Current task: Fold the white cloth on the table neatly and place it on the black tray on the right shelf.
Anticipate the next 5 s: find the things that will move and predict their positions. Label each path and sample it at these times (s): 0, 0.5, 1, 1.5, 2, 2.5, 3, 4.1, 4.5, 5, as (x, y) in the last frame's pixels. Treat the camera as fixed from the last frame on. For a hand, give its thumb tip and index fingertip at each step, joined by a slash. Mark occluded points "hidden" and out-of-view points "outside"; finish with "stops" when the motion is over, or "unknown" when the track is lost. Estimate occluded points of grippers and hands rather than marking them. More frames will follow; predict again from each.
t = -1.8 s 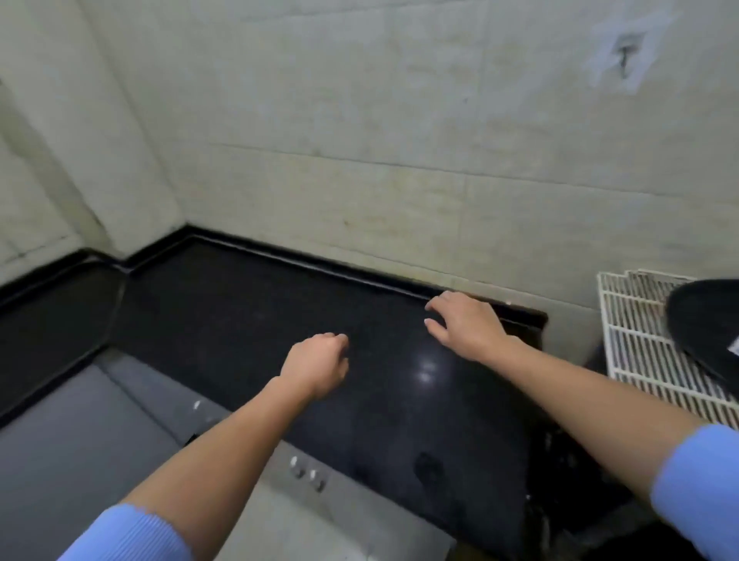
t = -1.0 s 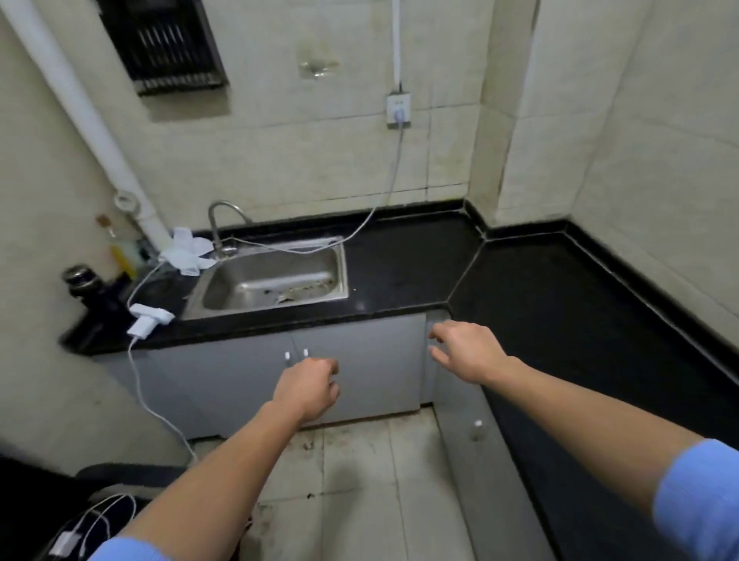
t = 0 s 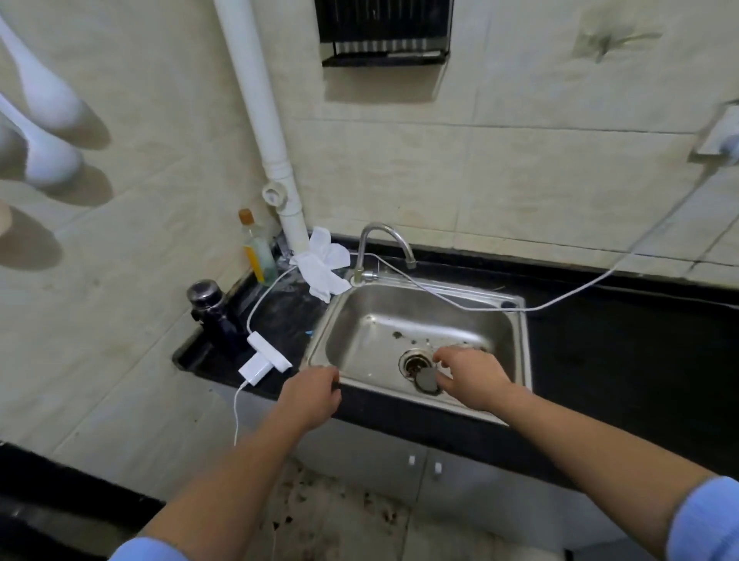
white cloth: (320, 276) (320, 276) (320, 276) (318, 278) (380, 296) (571, 361) (634, 407) (656, 378) (635, 379) (641, 379)
left hand: (338, 386)/(335, 380) (322, 317)/(320, 317) (320, 290)/(318, 282) (320, 291)/(318, 291) (367, 295)/(368, 292) (547, 351)/(550, 346) (622, 411)/(631, 408) (608, 352)/(604, 349) (601, 340)/(593, 328) (585, 392)/(592, 386)
right hand: (436, 372)/(436, 363) (390, 307)/(389, 301) (384, 307)/(387, 302) (382, 328)/(387, 326) (436, 342)/(443, 341) (631, 443)/(638, 442) (727, 484)/(732, 486) (721, 395)/(725, 390) (701, 375)/(704, 370) (671, 448)/(668, 438)

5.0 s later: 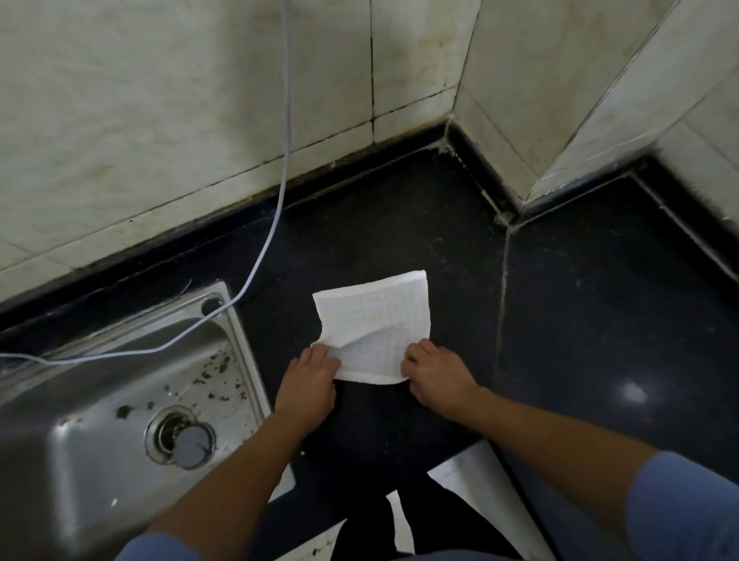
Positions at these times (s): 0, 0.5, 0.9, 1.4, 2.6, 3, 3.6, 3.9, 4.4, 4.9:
white cloth: (374, 326) (383, 366) (387, 377) (387, 358) (381, 360) (337, 365) (340, 365) (348, 363) (351, 367) (366, 361)
left hand: (328, 388)/(335, 368) (345, 433)/(345, 422) (329, 402)/(334, 395) (324, 334)/(328, 333) (324, 380)/(327, 352) (279, 399)/(279, 370) (331, 381)/(334, 346) (330, 384)/(335, 349) (266, 419)/(260, 396) (273, 378)/(273, 359)
right hand: (421, 393)/(416, 381) (454, 424)/(449, 425) (451, 384)/(448, 383) (440, 326)/(444, 319) (431, 348)/(436, 347) (347, 365)/(349, 361) (362, 366)/(356, 334) (371, 378)/(365, 334) (352, 348)/(350, 329) (378, 353)/(386, 347)

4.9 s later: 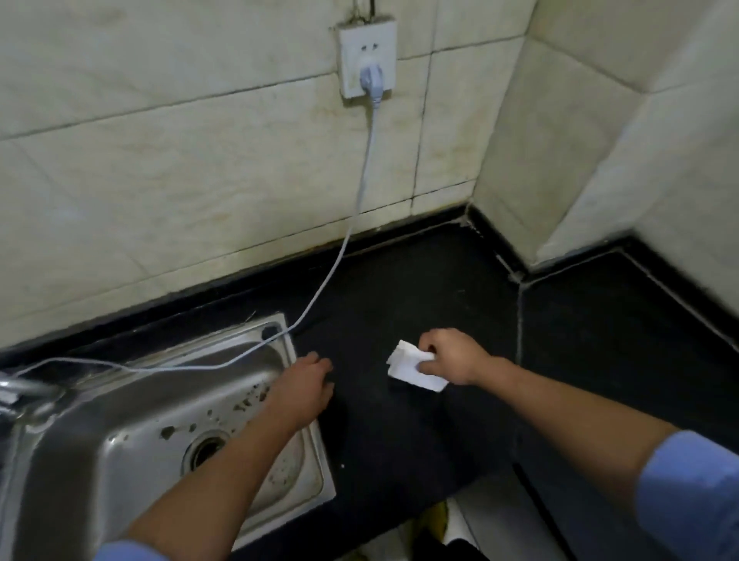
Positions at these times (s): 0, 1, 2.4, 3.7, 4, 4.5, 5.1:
left hand: (332, 381)/(331, 368) outside unknown

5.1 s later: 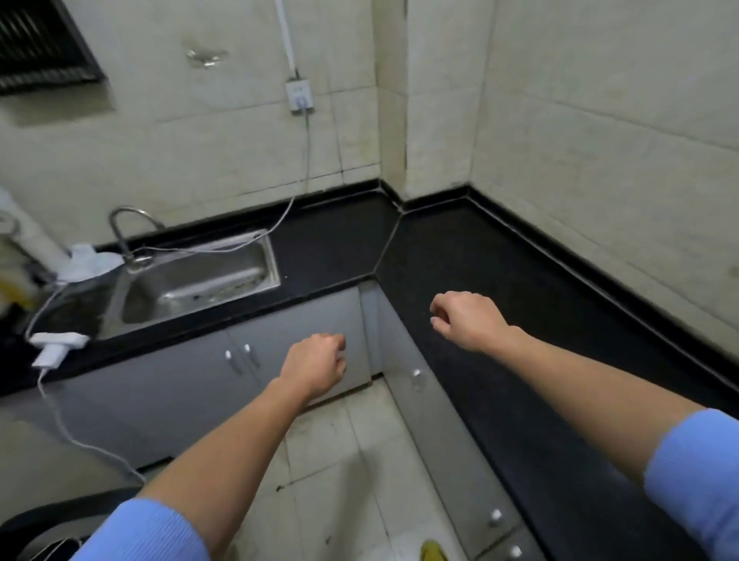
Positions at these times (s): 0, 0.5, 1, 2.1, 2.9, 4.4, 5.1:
white cloth: (89, 264) (89, 264) (89, 264) (89, 264) (92, 256) (315, 235) (324, 246)
left hand: (342, 353)/(343, 344) (205, 327)/(202, 324) (101, 292)/(101, 292) (78, 269)/(77, 270) (77, 262)/(79, 259) (305, 232)/(311, 231) (310, 255)/(307, 254)
right hand: (431, 316)/(433, 309) (271, 277)/(271, 275) (171, 261)/(172, 261) (123, 262)/(126, 262) (142, 271)/(147, 271) (344, 246)/(350, 247) (333, 238)/(334, 238)

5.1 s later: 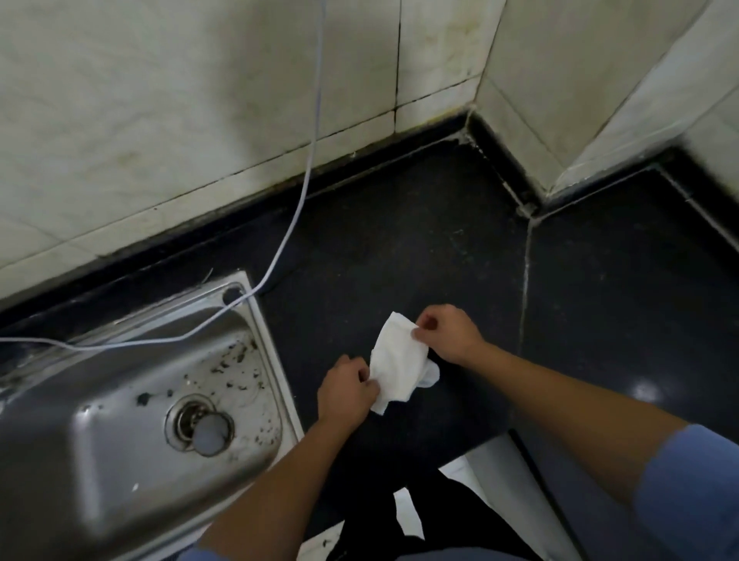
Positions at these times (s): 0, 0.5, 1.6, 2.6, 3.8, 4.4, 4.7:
white cloth: (400, 361) (398, 313) (441, 320) (434, 347) (423, 355) stops
left hand: (372, 383)/(366, 384) (338, 296)/(333, 289) (413, 358)/(401, 367) (390, 410)/(393, 400) (357, 330)/(352, 331) (365, 382)/(365, 367) (368, 375)/(368, 344)
right hand: (415, 333)/(418, 333) (435, 267)/(439, 270) (484, 333)/(490, 313) (490, 399)/(482, 380) (475, 326)/(483, 311) (488, 365)/(491, 360) (471, 344)/(484, 329)

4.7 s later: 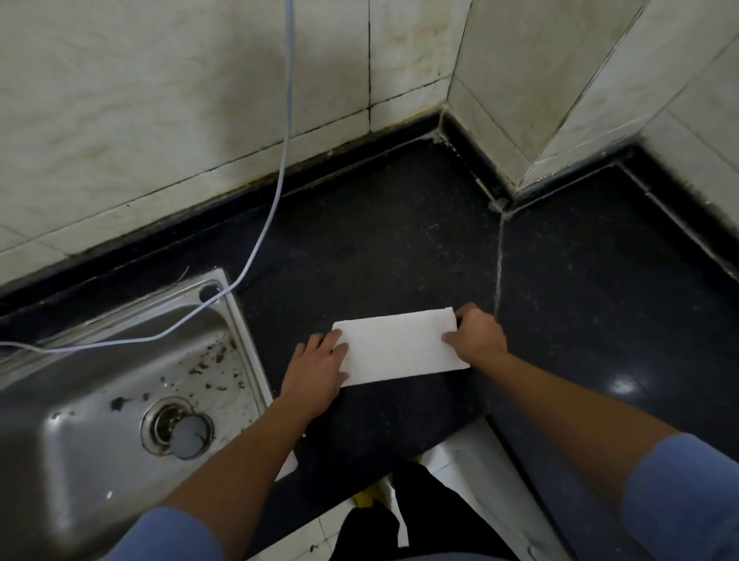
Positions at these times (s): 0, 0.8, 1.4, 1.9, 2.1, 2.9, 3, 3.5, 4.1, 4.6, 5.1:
white cloth: (398, 346) (351, 351) (359, 347) (363, 348) (360, 354) (573, 477) (652, 536) outside hidden hidden hidden
left hand: (347, 367)/(347, 337) (283, 392)/(280, 372) (343, 374)/(344, 341) (340, 379)/(338, 345) (320, 383)/(316, 353) (419, 446)/(421, 421) (479, 473)/(481, 448) outside unknown
right hand: (447, 333)/(459, 319) (346, 349)/(349, 321) (380, 362)/(367, 326) (372, 338)/(369, 309) (365, 345)/(364, 314) (571, 442)/(588, 440) (659, 497)/(675, 499) outside unknown

